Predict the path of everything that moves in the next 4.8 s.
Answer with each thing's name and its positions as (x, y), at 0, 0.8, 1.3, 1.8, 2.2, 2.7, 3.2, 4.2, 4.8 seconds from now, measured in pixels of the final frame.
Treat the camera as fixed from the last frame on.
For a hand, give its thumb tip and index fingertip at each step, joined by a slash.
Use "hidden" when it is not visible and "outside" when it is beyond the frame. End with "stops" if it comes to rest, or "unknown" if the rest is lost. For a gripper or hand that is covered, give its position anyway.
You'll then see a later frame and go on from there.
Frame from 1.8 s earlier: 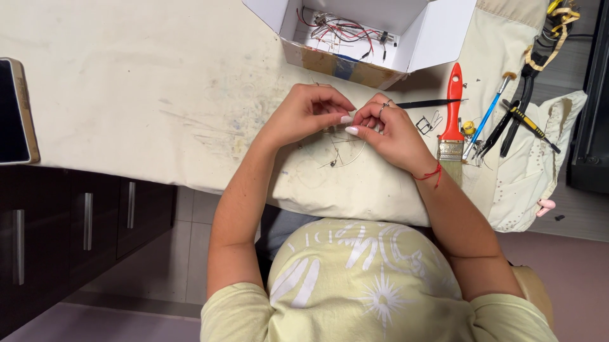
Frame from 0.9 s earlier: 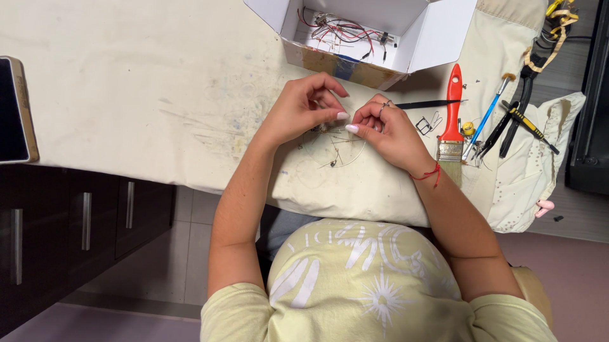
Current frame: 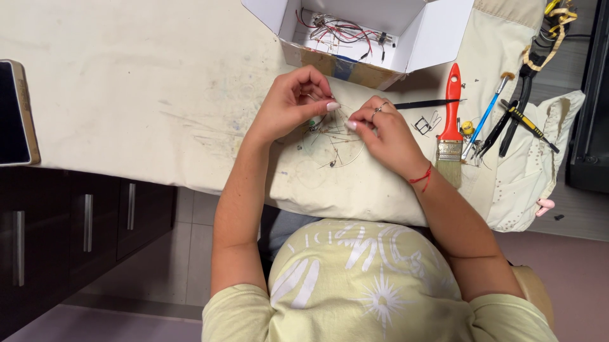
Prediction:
thin wire-lead resistor: (342, 114) (342, 107) (385, 39) hidden hidden hidden hidden hidden hidden
thin wire-lead resistor: hidden hidden (339, 108) (334, 104) (336, 106) (336, 106) (335, 108) (312, 90) (312, 90)
left hand: (336, 107)/(330, 93) (330, 96)/(302, 92) (328, 95)/(304, 90) (331, 94)/(300, 94) (336, 99)/(308, 92) (334, 100)/(294, 89) (339, 101)/(312, 92) (303, 71)/(274, 74) (307, 68)/(280, 70)
right hand: (351, 125)/(351, 123) (356, 118)/(356, 113) (392, 40)/(400, 32) (335, 109)/(341, 108) (332, 112)/(337, 106) (338, 110)/(342, 119) (339, 111)/(343, 117) (378, 71)/(381, 82) (384, 86)/(382, 85)

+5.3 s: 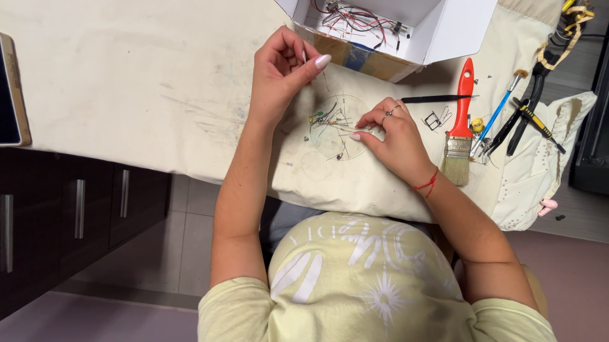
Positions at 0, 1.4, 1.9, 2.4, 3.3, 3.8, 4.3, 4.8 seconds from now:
thin wire-lead resistor: (355, 130) (366, 123) (363, 119) (363, 111) hidden hidden hidden hidden
left hand: (325, 59)/(299, 60) (351, 102)/(351, 100) (358, 111)/(354, 111) (351, 102)/(346, 104) (303, 50)/(308, 59) (309, 53)/(312, 60) (312, 52)/(314, 62) (316, 55)/(316, 63)
right hand: (354, 135)/(359, 126) (375, 125)/(379, 127) (370, 119)/(375, 123) (375, 113)/(379, 119) (387, 80)/(380, 76) (341, 120)/(343, 81) (340, 123)/(347, 87) (342, 108)/(360, 91)

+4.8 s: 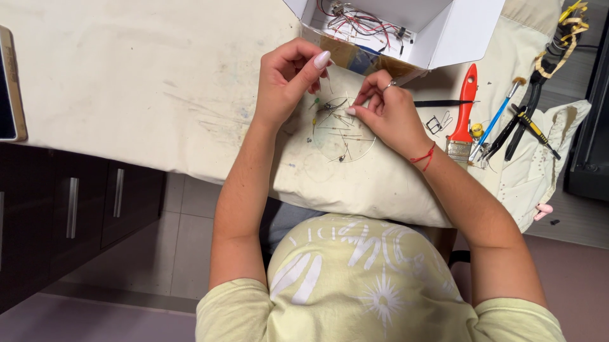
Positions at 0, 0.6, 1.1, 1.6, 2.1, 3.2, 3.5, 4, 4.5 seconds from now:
thin wire-lead resistor: (349, 107) (367, 105) (373, 107) (392, 91) (371, 104) (375, 90) (367, 96) (438, 6) hidden
left hand: (325, 57)/(325, 66) (364, 114)/(369, 101) (365, 115)/(363, 116) (357, 93)/(355, 97) (368, 107)/(366, 108) (359, 94)/(355, 96) (360, 99)/(359, 100) (332, 55)/(330, 61) (326, 50)/(327, 72)
right hand: (346, 111)/(364, 94) (369, 99)/(386, 93) (383, 91)/(419, 92) (414, 79)/(455, 88) (374, 95)/(410, 95) (403, 84)/(406, 92) (377, 90)/(384, 98) (445, 10)/(439, 4) (371, 98)/(369, 90)

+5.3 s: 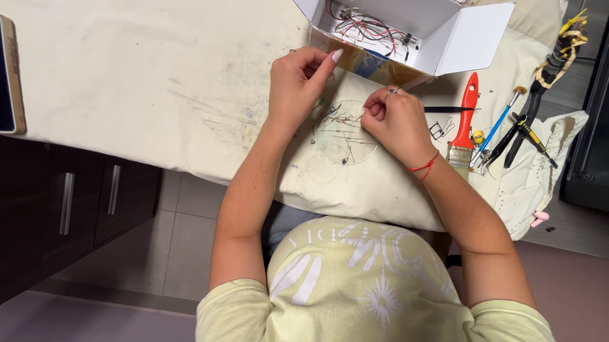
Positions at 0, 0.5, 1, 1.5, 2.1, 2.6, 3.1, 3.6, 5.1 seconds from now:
thin wire-lead resistor: (354, 119) (354, 119) (354, 120) (356, 118) (370, 112) (373, 117) (407, 97) (399, 30) hidden
left hand: (338, 54)/(336, 73) (337, 54)/(334, 75) (338, 55)/(334, 76) (338, 55)/(333, 76) (363, 117)/(370, 108) (366, 117)/(370, 112) (341, 83)/(326, 73) (318, 60)/(313, 59) (336, 93)/(325, 68)
right hand: (372, 113)/(368, 112) (361, 122)/(364, 118) (361, 122)/(367, 118) (367, 117)/(368, 117) (376, 109)/(382, 97) (380, 116)/(390, 106) (414, 100)/(435, 92) (409, 30)/(422, 20) (434, 94)/(443, 85)

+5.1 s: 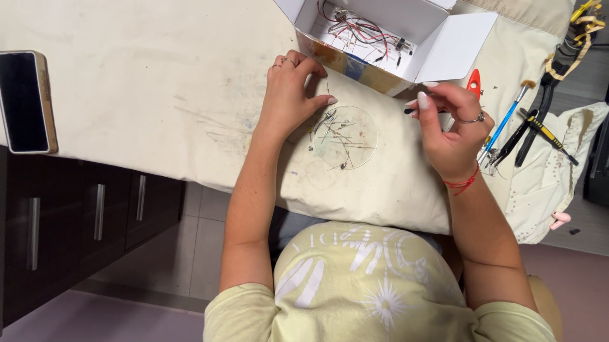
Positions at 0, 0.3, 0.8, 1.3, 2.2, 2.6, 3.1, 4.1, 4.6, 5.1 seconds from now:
thin wire-lead resistor: (328, 88) (330, 92) (350, 104) (363, 115) (358, 113) (361, 108) (339, 63) hidden hidden hidden
short thin wire piece: hidden hidden hidden hidden hidden hidden hidden hidden (340, 130) (357, 121)
left hand: (333, 101)/(321, 78) (330, 91)/(319, 82) (346, 107)/(339, 94) (357, 119)/(352, 106) (354, 109)/(348, 85) (348, 100)/(317, 103) (327, 65)/(299, 75) (319, 59)/(321, 58) (325, 71)/(329, 68) (349, 96)/(348, 95)
right hand: (424, 98)/(433, 89) (414, 102)/(420, 93) (365, 119)/(370, 107) (365, 118)/(364, 120) (364, 120)/(366, 122) (368, 118)/(370, 121) (364, 125)/(368, 129) (349, 131)/(351, 121) (345, 130)/(350, 128) (361, 121)/(365, 120)

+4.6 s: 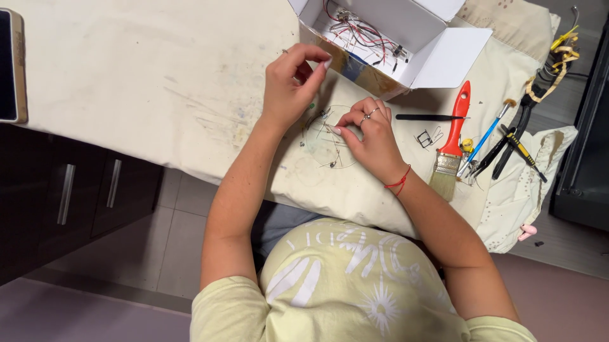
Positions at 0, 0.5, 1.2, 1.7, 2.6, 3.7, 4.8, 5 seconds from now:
short thin wire piece: (331, 127) (349, 119) (456, 97) hidden hidden hidden hidden hidden
thin wire-lead resistor: hidden hidden hidden hidden (351, 137) (359, 124) (364, 122) (357, 125)
left hand: (322, 65)/(327, 63) (344, 93)/(343, 92) (329, 81)/(326, 81) (321, 57)/(316, 61) (350, 115)/(352, 110) (349, 129)/(347, 127) (343, 110)/(339, 109) (351, 124)/(351, 124)
right hand: (335, 127)/(340, 126) (353, 120)/(356, 119) (458, 98)/(464, 100) (401, 121)/(402, 112) (357, 140)/(359, 141) (364, 121)/(370, 111) (373, 118)/(376, 127) (363, 120)/(365, 130)

